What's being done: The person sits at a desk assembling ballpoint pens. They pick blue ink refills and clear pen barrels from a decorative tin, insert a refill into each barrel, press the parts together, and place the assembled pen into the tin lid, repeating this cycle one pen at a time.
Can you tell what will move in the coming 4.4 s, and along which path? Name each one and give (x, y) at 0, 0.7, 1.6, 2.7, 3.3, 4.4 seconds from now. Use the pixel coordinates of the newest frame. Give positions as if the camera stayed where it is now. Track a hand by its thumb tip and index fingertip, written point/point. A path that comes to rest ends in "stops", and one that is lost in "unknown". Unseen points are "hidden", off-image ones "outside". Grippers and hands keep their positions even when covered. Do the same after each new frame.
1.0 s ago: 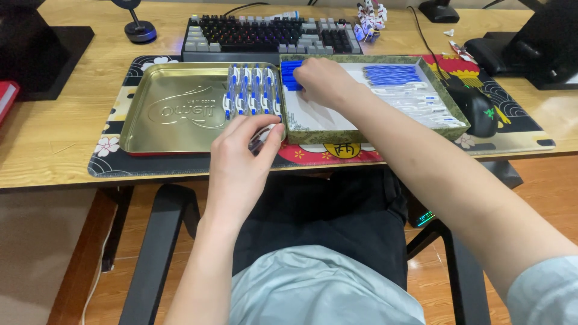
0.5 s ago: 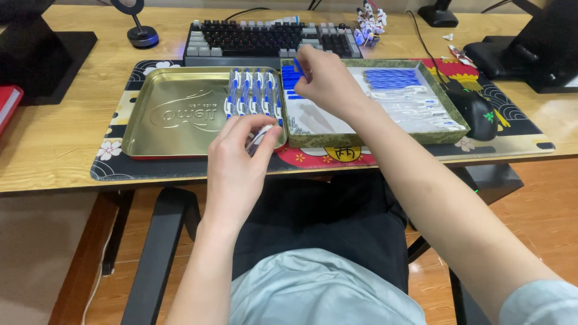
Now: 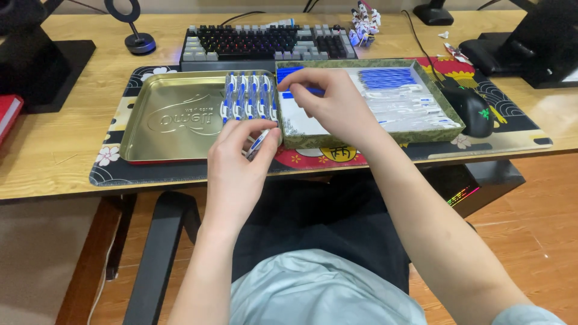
clear pen barrel with white clip: (257, 143) (257, 140) (264, 142) (278, 140) hidden (195, 89)
blue plastic pen insert: (312, 89) (295, 114) (283, 124) hidden hidden hidden
left hand: (274, 132)/(275, 124) (274, 128)/(276, 118) (279, 134)/(282, 127) (278, 143)/(285, 139) (295, 162)/(293, 165) (192, 97)/(191, 94)
right hand: (296, 90)/(282, 86) (282, 123)/(275, 113) (286, 121)/(285, 123) (295, 135)/(289, 122) (280, 146)/(284, 79) (357, 111)/(344, 102)

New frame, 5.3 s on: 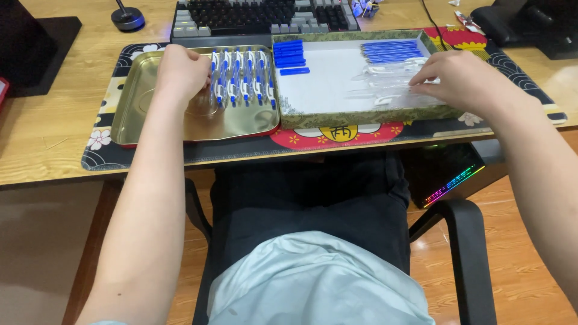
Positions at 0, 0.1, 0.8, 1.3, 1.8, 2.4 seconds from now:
clear pen barrel with white clip: hidden hidden (340, 62) (258, 84) (261, 92) (261, 106)
left hand: (201, 62)/(212, 79) (200, 60)/(213, 77) (269, 68)/(283, 62) (239, 102)/(240, 87) (244, 106)/(248, 91) (249, 107)/(254, 97)
right hand: (415, 89)/(414, 88) (421, 87)/(416, 88) (325, 72)/(337, 63) (298, 91)/(296, 96) (291, 106)/(292, 112) (299, 103)/(306, 108)

